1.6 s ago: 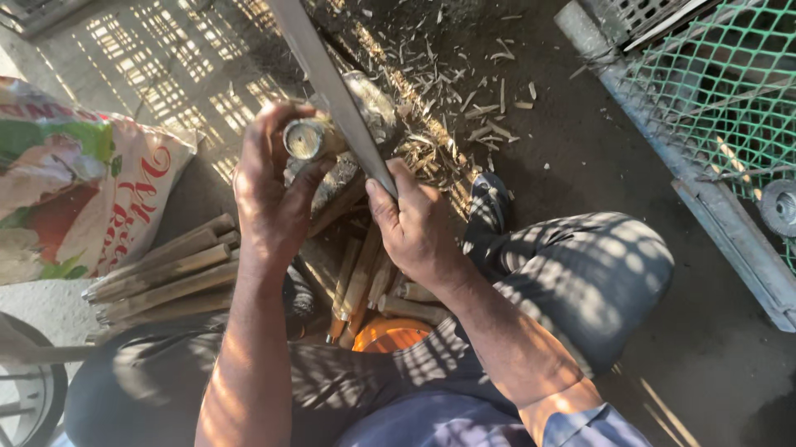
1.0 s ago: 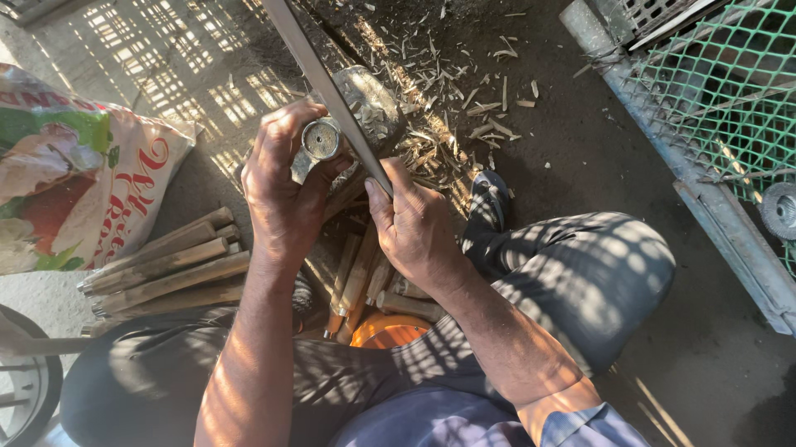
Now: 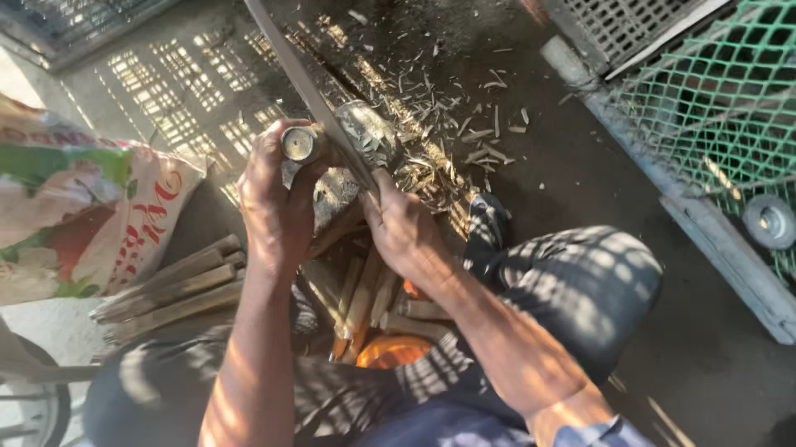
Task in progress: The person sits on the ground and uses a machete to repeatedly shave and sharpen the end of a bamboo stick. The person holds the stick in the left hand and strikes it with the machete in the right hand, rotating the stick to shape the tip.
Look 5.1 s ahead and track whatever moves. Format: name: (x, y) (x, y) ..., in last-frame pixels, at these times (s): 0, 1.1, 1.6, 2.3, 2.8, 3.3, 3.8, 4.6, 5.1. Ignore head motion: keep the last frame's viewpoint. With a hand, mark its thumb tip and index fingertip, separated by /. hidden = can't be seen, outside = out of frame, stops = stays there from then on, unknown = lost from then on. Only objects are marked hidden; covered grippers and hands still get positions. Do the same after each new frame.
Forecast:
long steel machete: (316, 102) (308, 102) (316, 105) (387, 102) (353, 90) (342, 103) (336, 107) (321, 100) (358, 94)
bamboo stick: (311, 143) (317, 149) (322, 146) (326, 144) (315, 134) (340, 148) (341, 155) (334, 148) (316, 144)
left hand: (330, 153)/(293, 120) (328, 165)/(303, 126) (328, 164)/(301, 123) (323, 161)/(295, 117) (324, 153)/(289, 109) (356, 166)/(327, 119) (357, 161)/(323, 120) (341, 159)/(316, 119) (322, 153)/(297, 125)
right hand: (377, 196)/(380, 167) (372, 199)/(376, 185) (376, 196)/(380, 181) (390, 199)/(395, 185) (390, 187)/(395, 179) (382, 188)/(387, 175) (380, 189)/(388, 170) (381, 187)/(385, 165) (382, 180)/(379, 185)

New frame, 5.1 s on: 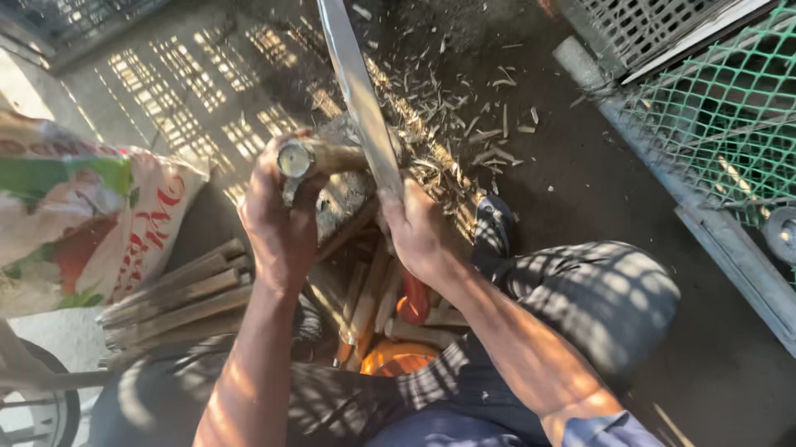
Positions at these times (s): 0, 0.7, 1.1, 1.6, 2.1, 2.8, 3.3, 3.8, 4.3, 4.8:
long steel machete: (362, 102) (313, 124) (347, 115) (321, 122) (350, 118) (326, 118) (329, 122) (323, 128) (307, 113) (330, 107)
bamboo stick: (318, 158) (308, 159) (325, 159) (329, 158) (326, 157) (308, 153) (328, 164) (331, 173) (330, 157) (309, 158)
left hand: (325, 166)/(299, 139) (328, 171)/(301, 140) (334, 172)/(302, 139) (340, 170)/(306, 134) (329, 171)/(298, 135) (323, 168)/(292, 132) (347, 177)/(309, 137) (345, 179)/(313, 143) (336, 174)/(307, 136) (323, 169)/(299, 135)
right hand: (386, 190)/(384, 195) (372, 212)/(377, 201) (379, 206)/(393, 191) (377, 201)/(380, 191) (388, 201)/(392, 188) (366, 206)/(374, 189) (369, 206)/(375, 183) (369, 210)/(376, 187) (368, 205)/(372, 167) (368, 196)/(369, 173)

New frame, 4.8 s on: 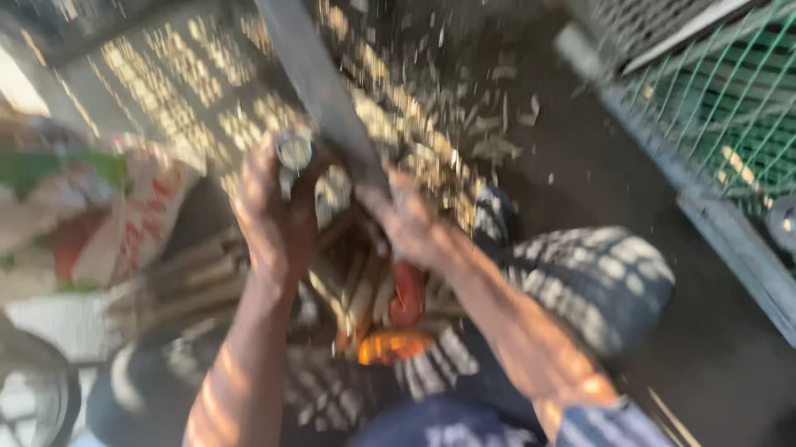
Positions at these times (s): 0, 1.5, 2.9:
long steel machete: (326, 97) (323, 116) (316, 100)
bamboo stick: (305, 149) (328, 164) (327, 146)
left hand: (318, 160)/(294, 125) (346, 179)/(314, 140) (329, 173)/(303, 126)
right hand: (365, 187)/(366, 164) (368, 201)/(374, 184) (370, 192)/(381, 157)

